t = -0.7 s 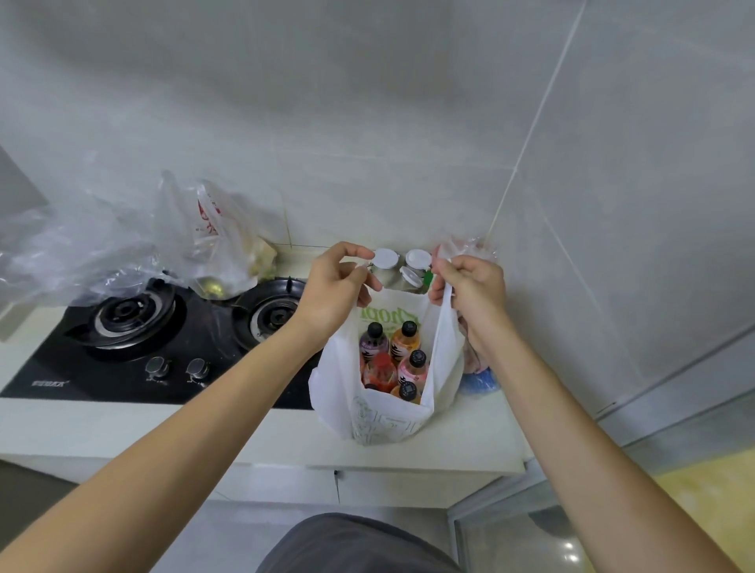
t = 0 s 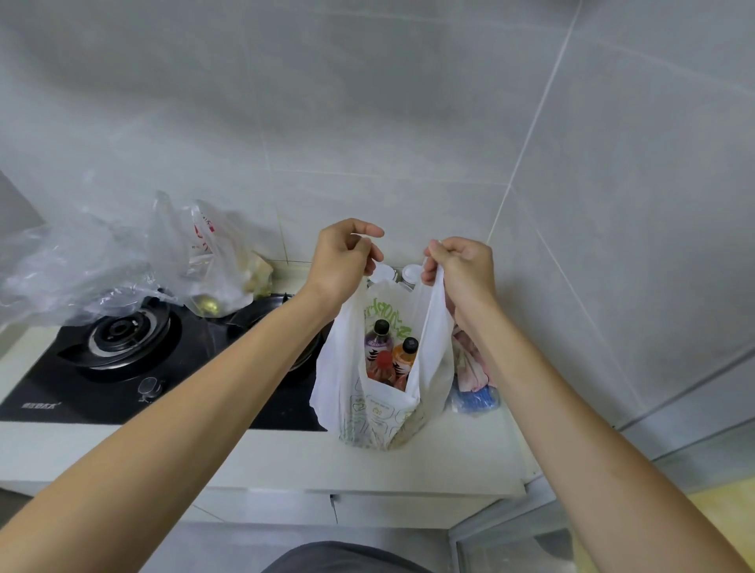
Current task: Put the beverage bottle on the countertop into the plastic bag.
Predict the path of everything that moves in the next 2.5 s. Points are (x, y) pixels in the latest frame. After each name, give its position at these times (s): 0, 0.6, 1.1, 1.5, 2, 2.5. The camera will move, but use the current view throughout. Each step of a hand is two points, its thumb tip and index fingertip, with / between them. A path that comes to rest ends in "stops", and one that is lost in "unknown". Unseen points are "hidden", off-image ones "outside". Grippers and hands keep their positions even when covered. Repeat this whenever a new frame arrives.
white plastic bag of beverage bottles: (382, 372) (386, 319) (382, 315) (382, 322) stops
left hand: (357, 246)/(377, 238) (364, 206)/(384, 201) (359, 208)/(379, 206) (358, 221)/(378, 224) (357, 244)/(369, 244) (361, 250)/(364, 241)
right hand: (434, 247)/(425, 262) (426, 215)/(419, 227) (419, 216)/(414, 231) (420, 237)/(418, 247) (420, 252)/(417, 256) (408, 246)/(414, 237)

